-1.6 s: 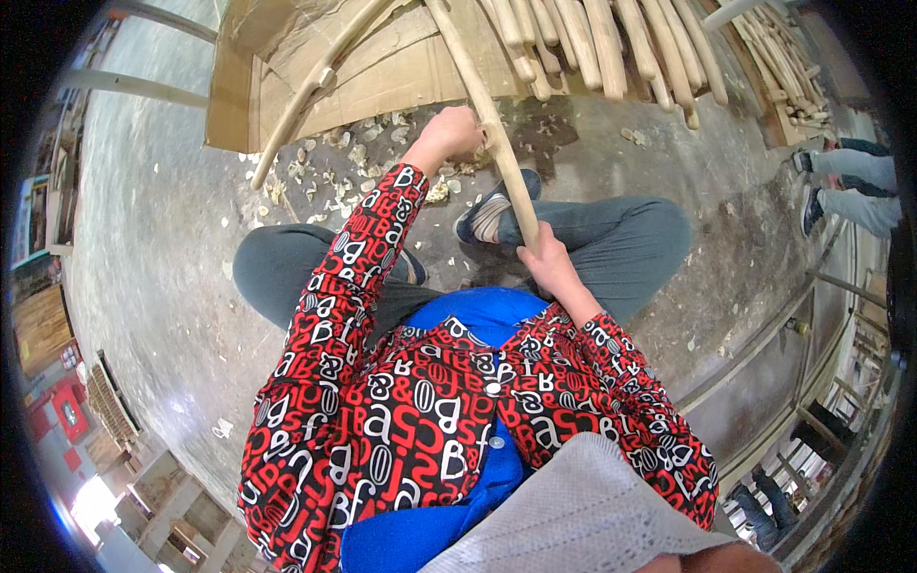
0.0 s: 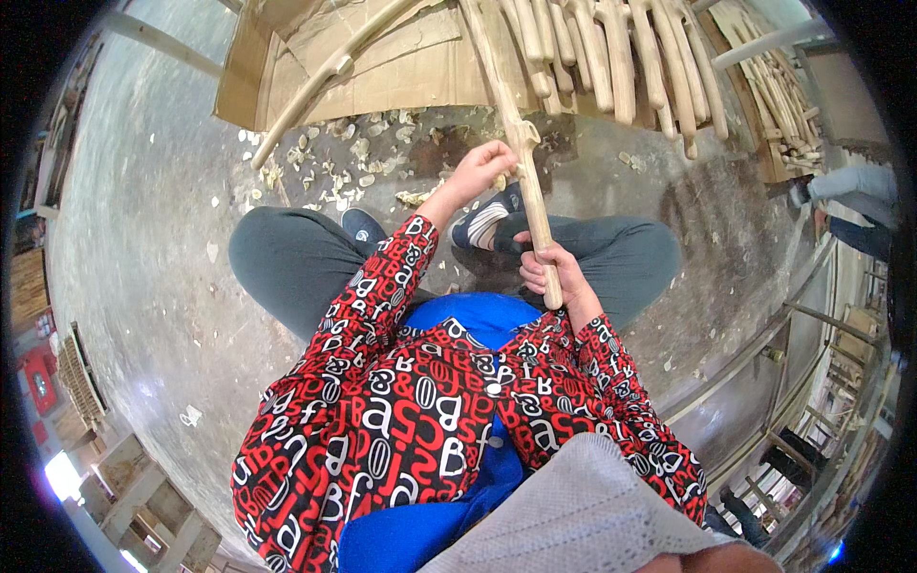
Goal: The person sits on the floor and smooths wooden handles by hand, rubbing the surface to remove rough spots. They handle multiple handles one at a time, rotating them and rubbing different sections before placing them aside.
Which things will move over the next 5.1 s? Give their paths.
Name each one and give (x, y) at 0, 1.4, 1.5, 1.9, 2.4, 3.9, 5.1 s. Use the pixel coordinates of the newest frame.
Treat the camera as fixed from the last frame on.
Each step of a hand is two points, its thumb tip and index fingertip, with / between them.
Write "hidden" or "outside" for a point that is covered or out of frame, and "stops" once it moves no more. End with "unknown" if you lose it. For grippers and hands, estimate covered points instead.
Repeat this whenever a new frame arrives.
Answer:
curved wooden handle: (337, 63) (352, 57) (360, 49) (442, 71) (559, 183) (496, 143) (488, 138)
left hand: (514, 153)/(515, 161) (325, 140)/(309, 136) (373, 134)/(364, 140) (514, 190)/(510, 192) (548, 263)/(538, 259) (492, 129)/(495, 117) (488, 192)/(479, 191)
right hand: (539, 252)/(516, 238) (497, 175)/(495, 166) (473, 165)/(471, 156) (513, 183)/(494, 151) (576, 279)/(572, 272) (513, 256)/(531, 212) (508, 235)/(518, 224)

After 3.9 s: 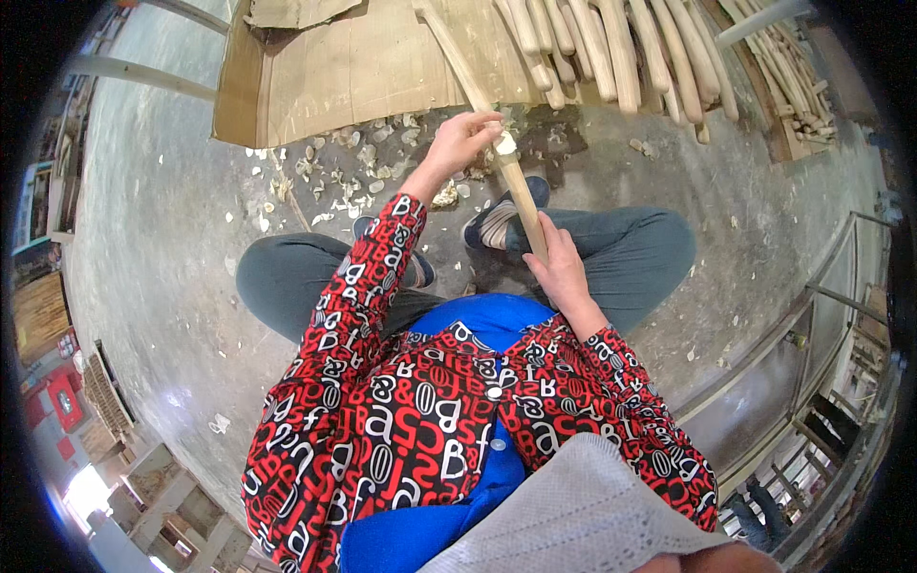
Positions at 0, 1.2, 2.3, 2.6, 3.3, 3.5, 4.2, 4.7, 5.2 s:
curved wooden handle: (503, 146) (496, 140) (493, 141) (488, 138) (485, 142) (484, 143) stops
left hand: (499, 131)/(501, 118) (500, 196)/(491, 195) (472, 148)/(473, 142) (456, 118)/(450, 119) (485, 158)/(476, 146) (481, 162)/(474, 152) (480, 165)/(473, 154) (477, 185)/(471, 181) (471, 161)/(467, 154)
right hand: (529, 258)/(544, 213) (523, 237)/(533, 225) (526, 248)/(541, 230) (525, 248)/(540, 228) (519, 250)/(532, 225) (516, 252)/(531, 224) (511, 255)/(518, 234) stops

